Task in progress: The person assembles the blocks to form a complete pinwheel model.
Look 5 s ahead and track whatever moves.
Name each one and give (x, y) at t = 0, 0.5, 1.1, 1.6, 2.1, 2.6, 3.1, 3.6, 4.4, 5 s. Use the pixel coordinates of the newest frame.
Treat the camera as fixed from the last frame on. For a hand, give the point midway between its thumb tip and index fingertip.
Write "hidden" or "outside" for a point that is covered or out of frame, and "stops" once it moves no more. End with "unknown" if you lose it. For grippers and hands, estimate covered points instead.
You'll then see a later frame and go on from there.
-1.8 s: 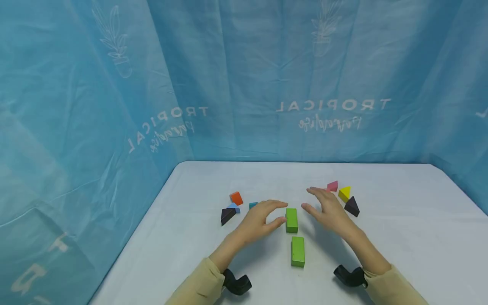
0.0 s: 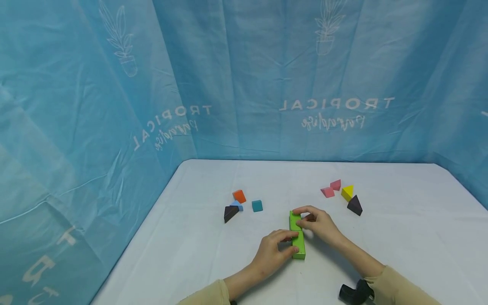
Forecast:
small pink triangular block: (328, 192) (328, 192) (328, 192) (328, 192) (326, 191) (327, 191) (327, 189) (324, 190) (319, 192) (310, 191)
right hand: (291, 216) (291, 215) (324, 184) (325, 185) (324, 188) (323, 188) (320, 188) (318, 188) (312, 186) (303, 190)

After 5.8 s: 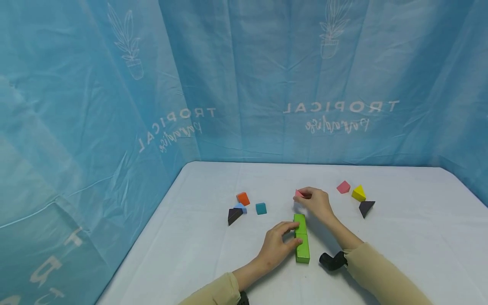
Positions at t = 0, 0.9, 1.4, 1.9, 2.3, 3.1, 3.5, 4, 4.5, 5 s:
small pink triangular block: (298, 195) (297, 207) (298, 210) stops
yellow triangular block: (358, 194) (358, 194) (358, 194) (358, 194) (358, 194) (358, 194) (358, 193) (360, 192) (363, 188) (360, 183)
right hand: (291, 195) (291, 198) (291, 205) (289, 208) (300, 194) (360, 178) (355, 187) (352, 190) (355, 187) (351, 180)

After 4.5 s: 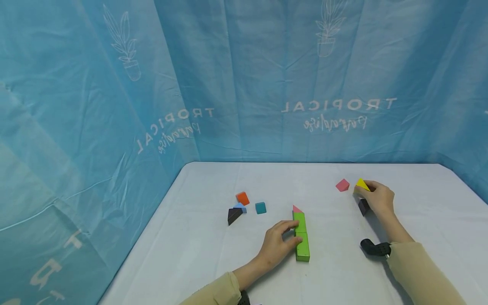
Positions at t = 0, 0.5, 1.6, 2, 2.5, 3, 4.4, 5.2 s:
yellow triangular block: (361, 186) (359, 180) (319, 191) (309, 200) (305, 207) stops
right hand: (354, 184) (350, 178) (311, 191) (303, 199) (299, 207) (302, 202) (332, 170) (338, 181)

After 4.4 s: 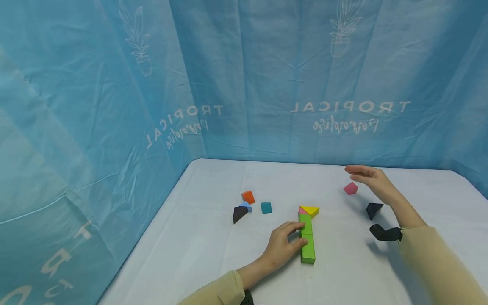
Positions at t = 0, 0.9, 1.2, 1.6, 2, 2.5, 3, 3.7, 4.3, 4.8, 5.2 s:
small pink triangular block: (351, 188) (351, 188) (350, 189) (350, 189) (349, 189) (346, 191) (346, 189) (346, 188) (329, 186) (306, 196) (306, 200)
right hand: (340, 173) (346, 184) (345, 185) (345, 185) (344, 183) (342, 184) (343, 179) (341, 183) (324, 182) (302, 193) (300, 197)

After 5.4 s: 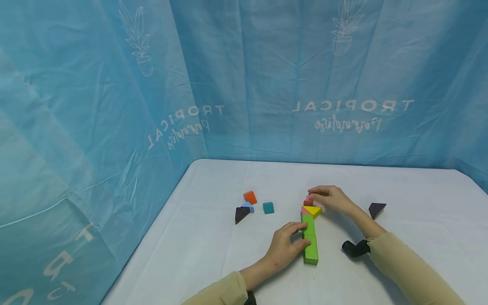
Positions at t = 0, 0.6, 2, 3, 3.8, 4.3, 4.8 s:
right hand: (303, 194) (301, 198) (358, 183) (372, 203) (368, 202) (366, 202) (363, 202)

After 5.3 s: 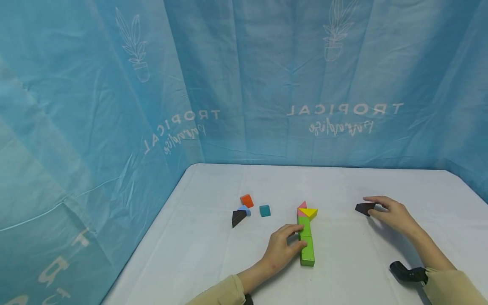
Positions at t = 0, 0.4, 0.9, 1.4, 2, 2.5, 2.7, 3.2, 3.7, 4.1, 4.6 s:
dark brown triangular block: (364, 208) (365, 208) (367, 208) (365, 194) (333, 185) (309, 186) (301, 188) (301, 196) (300, 197) stops
right hand: (359, 204) (365, 203) (367, 203) (365, 189) (330, 180) (305, 181) (297, 184) (295, 191) (295, 189) (293, 192) (292, 195)

